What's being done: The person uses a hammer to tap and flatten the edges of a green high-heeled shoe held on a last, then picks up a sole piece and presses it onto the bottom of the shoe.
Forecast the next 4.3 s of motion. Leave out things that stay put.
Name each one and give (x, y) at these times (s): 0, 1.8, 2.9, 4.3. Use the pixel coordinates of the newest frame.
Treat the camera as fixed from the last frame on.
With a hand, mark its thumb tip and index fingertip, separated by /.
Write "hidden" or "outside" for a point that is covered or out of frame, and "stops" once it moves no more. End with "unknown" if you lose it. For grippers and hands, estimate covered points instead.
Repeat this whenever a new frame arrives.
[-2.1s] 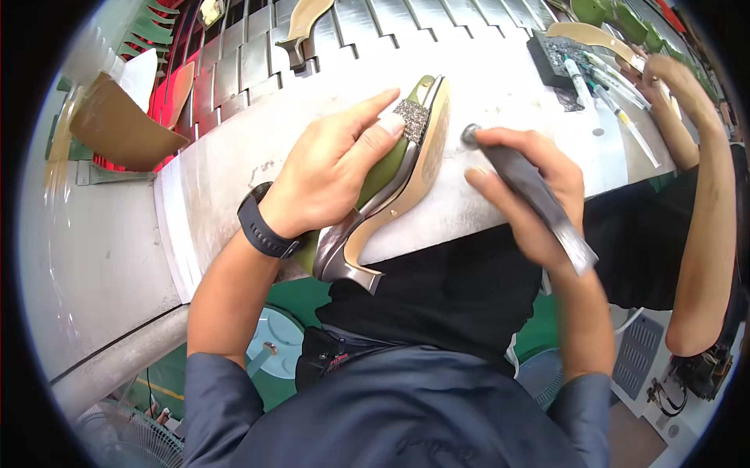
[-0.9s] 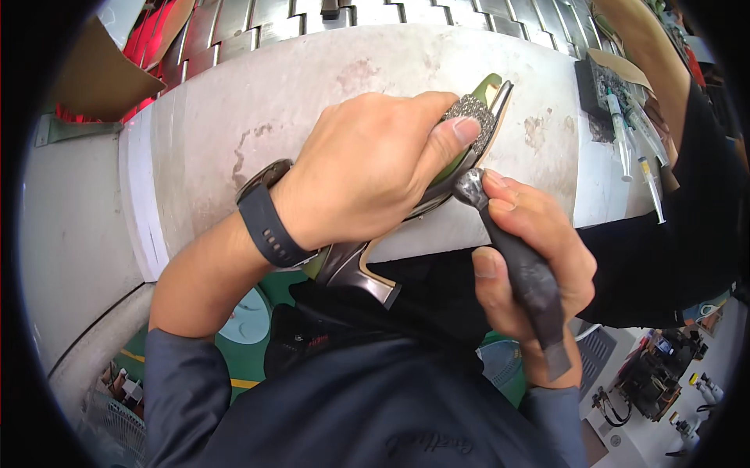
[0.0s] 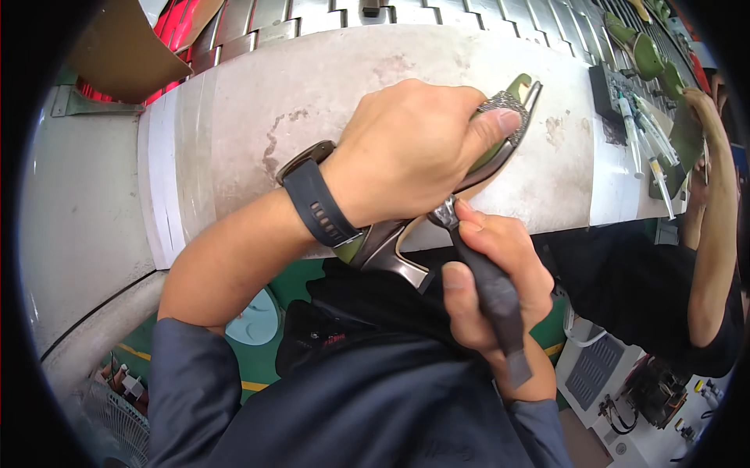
dark metal hammer: (487, 287) (582, 353) (526, 295) (492, 88)
green shoe on last: (445, 187) (384, 265) (358, 177) (385, 171)
left hand: (500, 113)/(468, 125) (477, 326)/(506, 296) (403, 254)/(406, 234) (428, 302)/(425, 272)
right hand: (443, 259)/(465, 222) (568, 375)/(549, 307) (472, 317)/(464, 256) (457, 113)/(442, 112)

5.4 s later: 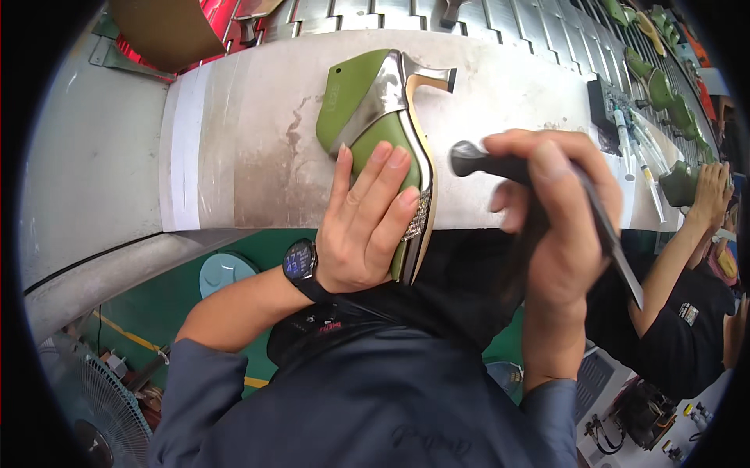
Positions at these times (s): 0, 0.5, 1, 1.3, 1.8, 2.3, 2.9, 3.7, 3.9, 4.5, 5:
dark metal hammer: (545, 181) (579, 199) (526, 131) (586, 154) stops
green shoe on last: (377, 140) (382, 136) (348, 124) (393, 122) (583, 23) (585, 28) stops
green shoe on last: hidden hidden hidden outside outside outside outside (321, 85) (323, 93) (318, 131) (373, 172)
tan sole with heel: (451, 12) (451, 12) (451, 12) (451, 12) (451, 12) outside outside (475, 73) (477, 83) (464, 72) (481, 80)
left hand: (415, 217)/(415, 181) (426, 221)/(420, 181) (339, 213)/(295, 132) (185, 127)/(290, 58) (441, 70)/(436, 61) outside outside (302, 151)/(242, 112) (304, 149)/(255, 126) (311, 215)/(289, 202) (368, 254)/(389, 241)
right hand: (570, 152)/(527, 145) (625, 175)/(581, 156) (524, 129)/(528, 99) (563, 148)/(507, 123) (586, 24)/(590, 26) (491, 25)/(487, 9) (502, 26)/(495, 19) (486, 134)/(503, 122) (518, 97)/(507, 86) (486, 70)/(484, 122) (503, 124)/(511, 123)

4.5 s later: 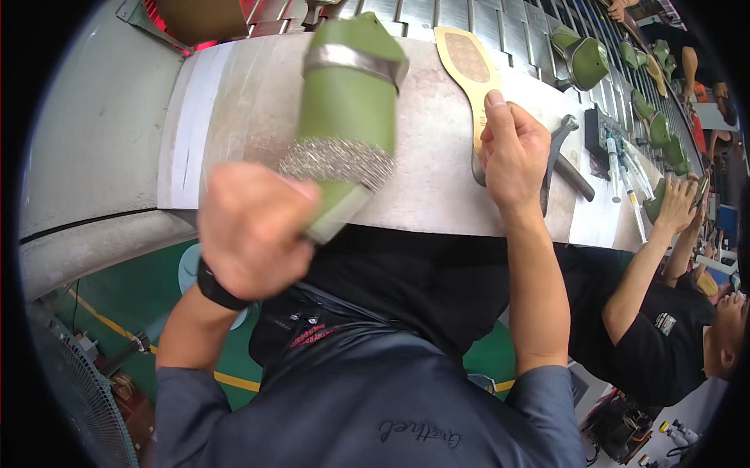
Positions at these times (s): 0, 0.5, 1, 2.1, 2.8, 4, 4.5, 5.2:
green shoe on last: (346, 123) (384, 171) (495, 169) (638, 254) (609, 249) (576, 261) (442, 332) (535, 393)
tan sole with heel: (475, 91) (488, 100) (470, 280) (519, 285) (551, 333) (541, 329) (455, 366) (488, 363)
left hand: (319, 204)/(305, 186) (365, 251)/(390, 238) (475, 182)/(512, 90) (688, 367)/(619, 138) (665, 334)/(627, 185) (590, 314)/(588, 202) (522, 313)/(444, 251) (567, 263)/(528, 222)
right hand: (494, 91)/(486, 138) (502, 142)/(509, 141) (483, 277)/(467, 258) (526, 308)/(468, 268) (536, 324)/(484, 287) (520, 314)/(473, 312) (421, 352)/(415, 345) (461, 327)/(551, 258)

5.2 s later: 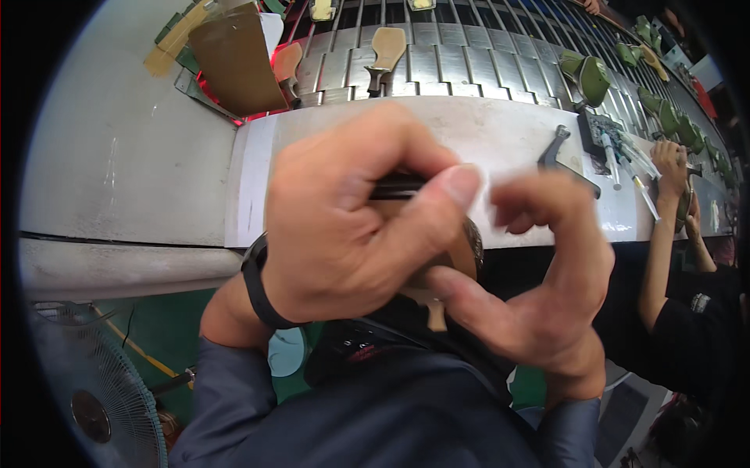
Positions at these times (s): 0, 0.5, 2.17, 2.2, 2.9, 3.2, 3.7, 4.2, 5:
dark metal hammer: (557, 158) (557, 158) (557, 158) (557, 158) (557, 158) (557, 158) (557, 158) (557, 158) (555, 178)
green shoe on last: (428, 216) (444, 210) (440, 203) (438, 203) (441, 201) (419, 167) (426, 176) (430, 177) (449, 180)
tan sole with heel: (445, 257) (470, 199) (467, 206) (465, 206) (466, 203) (437, 166) (428, 207) (417, 215) (467, 195)
left hand: (448, 170)/(432, 163) (380, 109)/(417, 117) (468, 89)/(470, 113) (466, 88)/(469, 113) (471, 96)/(468, 111) (403, 154)/(379, 120) (414, 225)/(413, 181) (417, 227)/(418, 183) (473, 138)/(481, 122)
right hand: (442, 257)/(482, 194) (540, 242)/(526, 217) (458, 151)/(466, 166) (454, 149)/(465, 165) (443, 162)/(467, 162) (439, 177)/(457, 146) (438, 204)/(433, 150) (438, 200)/(437, 149) (560, 185)/(554, 159)

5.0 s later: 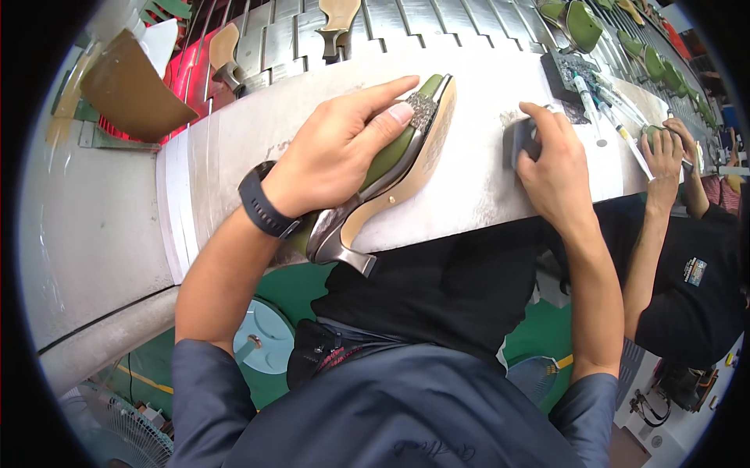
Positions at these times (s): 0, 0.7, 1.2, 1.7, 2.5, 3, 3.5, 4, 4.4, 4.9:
dark metal hammer: (523, 140) (515, 147) (514, 76) (484, 198) (410, 260) (410, 265) (526, 180) (535, 121) (606, 379) (568, 356)
green shoe on last: (381, 170) (397, 165) (393, 161) (394, 176) (390, 170) (391, 187) (399, 162) (366, 79) (372, 164) (340, 236)
tan sole with heel: (408, 185) (393, 197) (405, 179) (395, 196) (405, 187) (412, 191) (416, 179) (414, 69) (464, 151) (407, 282)
left hand: (402, 110)/(413, 84) (405, 130)/(409, 102) (412, 129)/(409, 101) (406, 114)/(412, 107) (417, 107)/(414, 109) (425, 114)/(410, 130) (420, 166)/(413, 93) (420, 138)/(395, 4) (470, 188)/(480, 52) (440, 273)/(431, 219)
right hand: (530, 146)/(519, 114) (484, 158)/(481, 119) (478, 81)/(477, 64) (446, 192)/(443, 150) (374, 261)/(385, 220) (379, 254)/(383, 217) (487, 161)/(492, 132) (508, 96)/(500, 88) (570, 336)/(613, 277) (511, 334)/(502, 268)

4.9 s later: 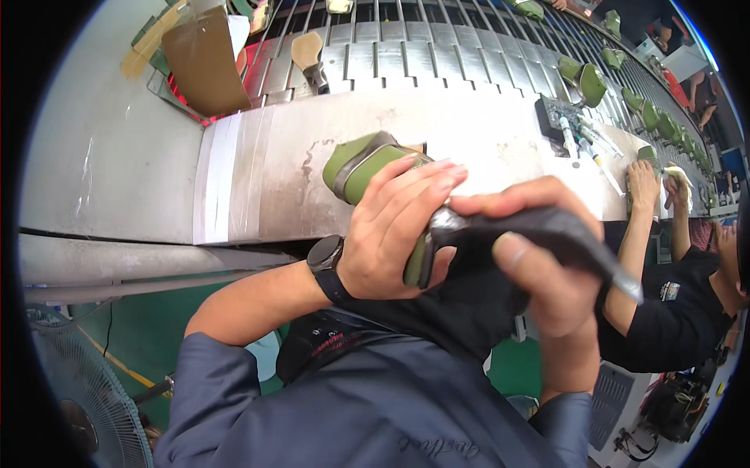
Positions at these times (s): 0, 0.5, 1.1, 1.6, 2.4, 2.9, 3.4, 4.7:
dark metal hammer: (541, 232) (482, 235) (471, 218) (470, 230) (433, 119) (442, 109) (486, 145) (486, 145)
green shoe on last: (384, 187) (364, 169) (366, 169) (365, 169) (383, 191) (371, 175) (315, 117) (515, 44)
tan sole with heel: (427, 228) (400, 173) (403, 169) (404, 170) (423, 191) (411, 185) (323, 157) hidden
tan sole with heel: (309, 58) (309, 58) (309, 58) (309, 58) (309, 58) (309, 58) (309, 58) (464, 56)
left hand: (448, 238)/(451, 168) (409, 228)/(388, 183) (395, 218)/(392, 189) (397, 221)/(394, 192) (414, 263)/(410, 221) (410, 237)/(408, 206) (250, 193)/(281, 146) (454, 81)/(467, 69)
right hand: (503, 238)/(494, 197) (462, 236)/(455, 214) (441, 236)/(433, 201) (439, 246)/(443, 213) (418, 130)/(417, 122) (425, 134)/(417, 134) (465, 177)/(451, 159) (460, 69)/(459, 66)

